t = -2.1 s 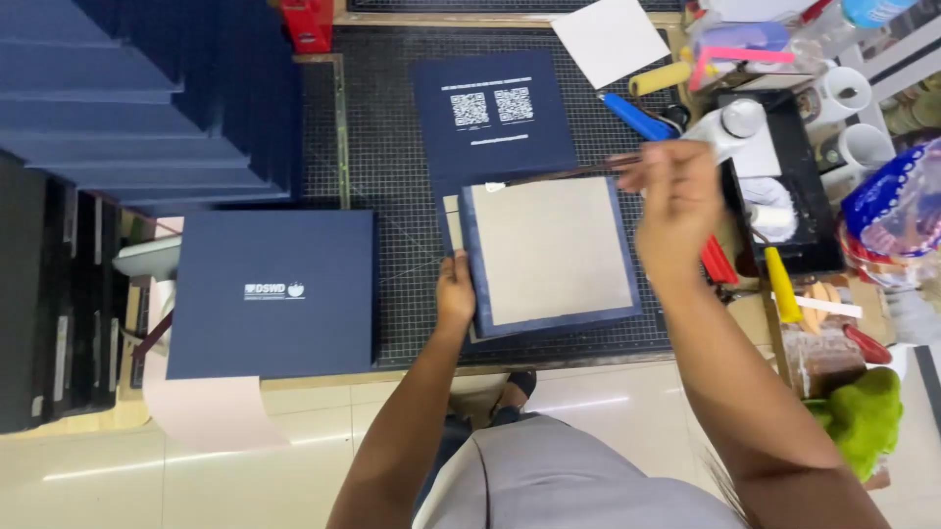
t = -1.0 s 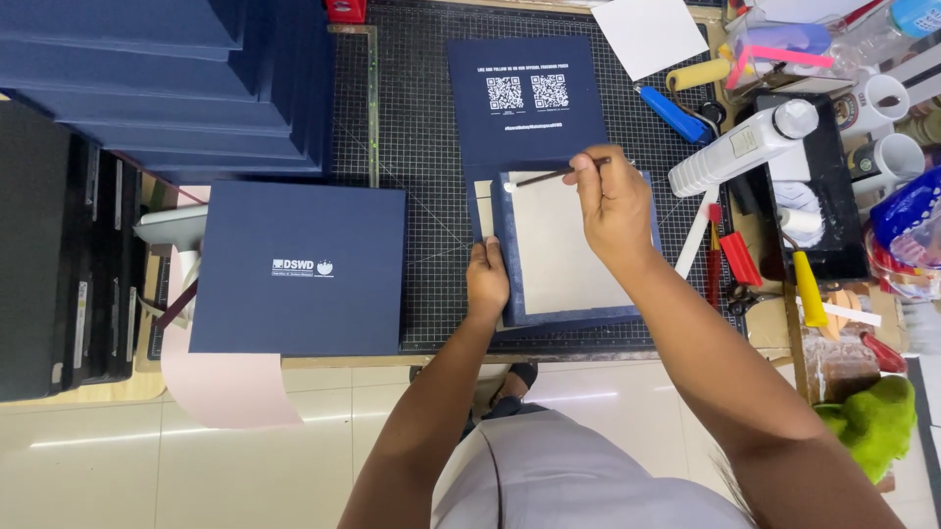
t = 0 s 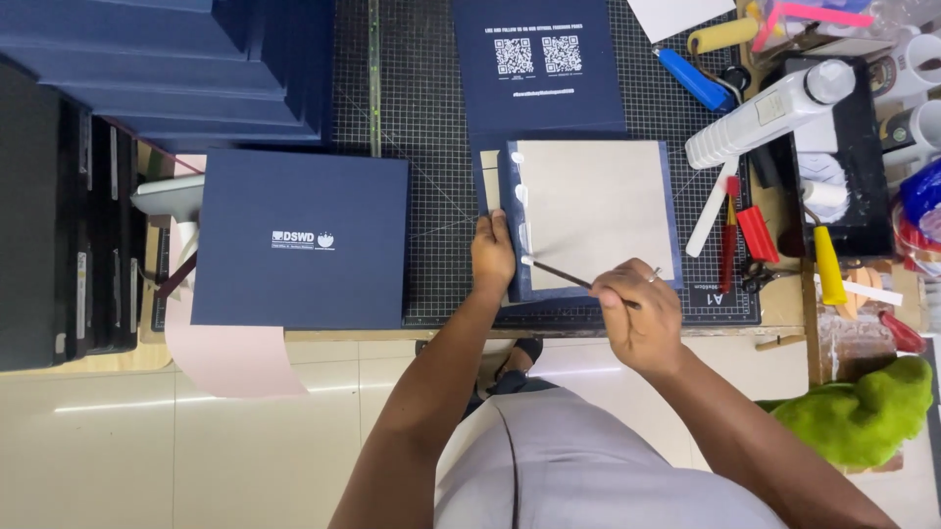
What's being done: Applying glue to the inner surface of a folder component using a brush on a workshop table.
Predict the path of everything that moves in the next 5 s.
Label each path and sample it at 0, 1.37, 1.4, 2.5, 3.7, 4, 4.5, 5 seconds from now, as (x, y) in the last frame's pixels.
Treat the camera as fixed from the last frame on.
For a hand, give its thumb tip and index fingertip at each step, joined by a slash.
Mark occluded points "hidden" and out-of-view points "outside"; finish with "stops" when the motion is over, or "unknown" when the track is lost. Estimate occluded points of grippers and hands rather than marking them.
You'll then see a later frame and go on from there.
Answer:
thin dark-handled glue brush: (579, 282) (663, 300) (667, 300) (734, 288) (712, 193) (722, 189) (721, 251) (727, 303)
right hand: (604, 288)/(593, 291) (724, 303)/(697, 305) (733, 303)/(704, 305) (810, 278)/(787, 287) (729, 226)/(722, 221) (737, 220)/(729, 216) (746, 283)/(734, 279) (751, 349)/(741, 344)

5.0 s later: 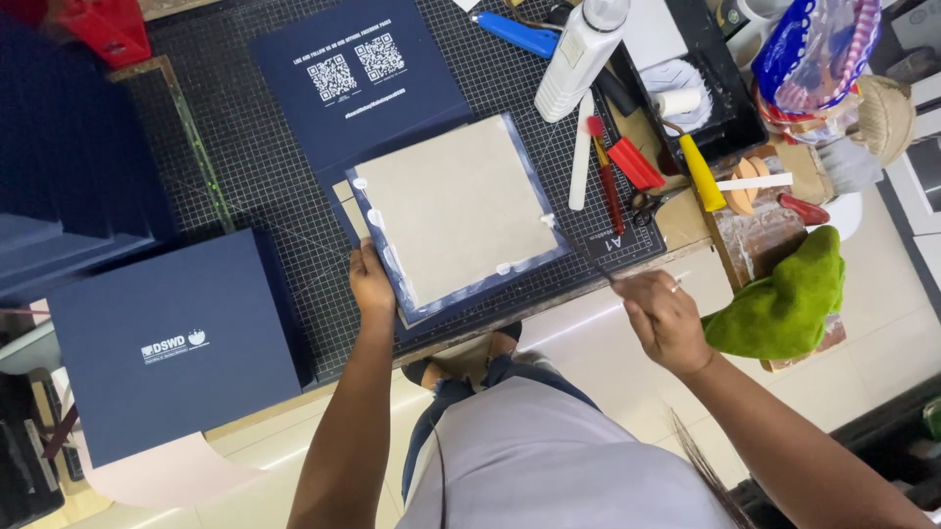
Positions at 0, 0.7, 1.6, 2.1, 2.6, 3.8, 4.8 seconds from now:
thin dark-handled glue brush: (590, 262) outside (607, 5) (618, 3) outside (633, 133) (593, 208)
right hand: (623, 300)/(616, 297) outside outside outside outside (748, 88)/(731, 102) (618, 206)/(609, 207)

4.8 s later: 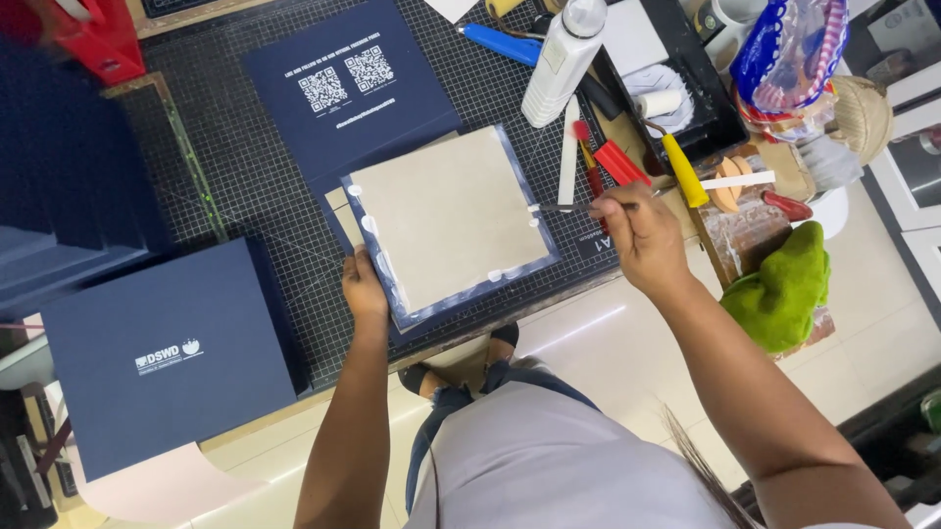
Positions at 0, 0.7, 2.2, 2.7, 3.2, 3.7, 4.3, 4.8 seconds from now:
thin dark-handled glue brush: (582, 207) (625, 258) (404, 204) (426, 147) (397, 159) (386, 149) (383, 151) (399, 146)
left hand: (361, 248)/(372, 253) (363, 248)/(377, 252) (358, 253)/(380, 267) (358, 255)/(379, 272) (357, 254)/(378, 268) (354, 259)/(375, 262) (355, 258)/(376, 267) (353, 258)/(368, 260)
right hand: (606, 204)/(598, 206) (662, 246)/(644, 250) (432, 166)/(424, 183) (464, 118)/(453, 134) (431, 123)/(420, 140) (414, 113)/(410, 128) (412, 114)/(408, 130) (424, 110)/(417, 126)

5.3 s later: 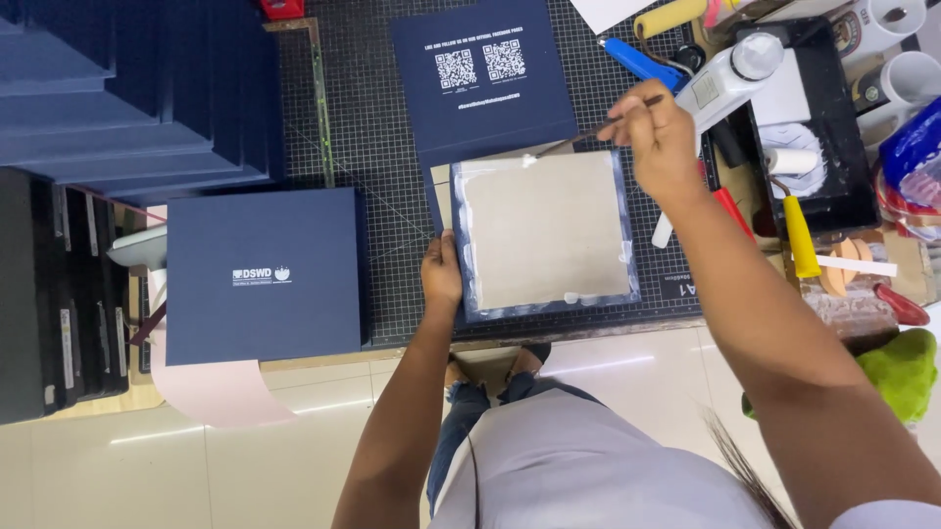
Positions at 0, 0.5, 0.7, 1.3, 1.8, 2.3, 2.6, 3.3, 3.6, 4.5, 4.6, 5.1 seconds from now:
thin dark-handled glue brush: (591, 132) (630, 124) (604, 148) (662, 145) (695, 145) (713, 147) (709, 145) (707, 140) (724, 141) (640, 196) (639, 206) (677, 167)
right hand: (630, 101)/(613, 115) (684, 90)/(662, 110) (672, 120)/(654, 131) (723, 118)/(703, 130) (749, 120)/(729, 131) (767, 123)/(742, 134) (766, 119)/(742, 131) (771, 118)/(755, 126) (776, 126)/(759, 134) (655, 220)/(650, 222) (664, 220)/(654, 222) (744, 153)/(722, 159)

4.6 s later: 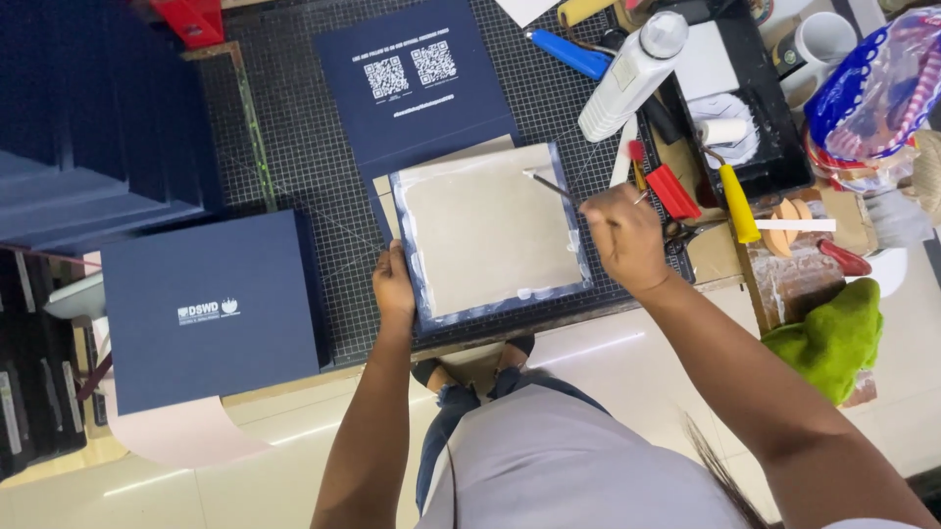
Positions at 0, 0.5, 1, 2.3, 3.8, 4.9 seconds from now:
thin dark-handled glue brush: (566, 195) (602, 152) (593, 143) (620, 136) (607, 226) (597, 217)
right hand: (590, 206)/(584, 209) (661, 132)/(643, 140) (657, 116)/(640, 127) (657, 136)/(643, 144) (631, 232)/(625, 238) (622, 230)/(614, 231)

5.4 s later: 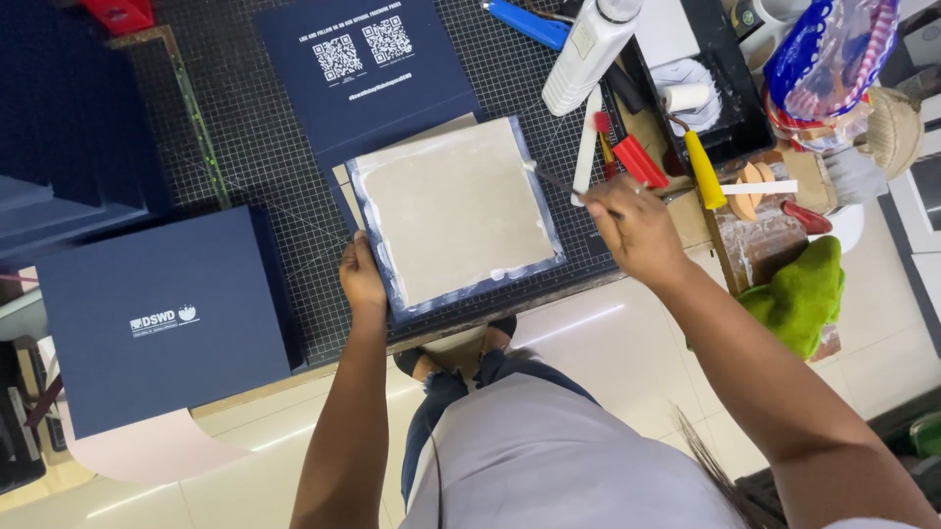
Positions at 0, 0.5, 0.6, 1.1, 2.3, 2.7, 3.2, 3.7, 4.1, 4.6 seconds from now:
thin dark-handled glue brush: (569, 188) (578, 202) (592, 210) (578, 142) (607, 260) (623, 279) (613, 262) (598, 251) (526, 221) (362, 201)
right hand: (594, 205)/(588, 209) (601, 203)/(594, 210) (610, 191)/(603, 201) (604, 132)/(590, 144) (632, 266)/(621, 270) (647, 278)/(633, 282) (637, 268)/(628, 274) (626, 260)/(619, 265) (554, 209)/(541, 221) (370, 198)/(382, 205)

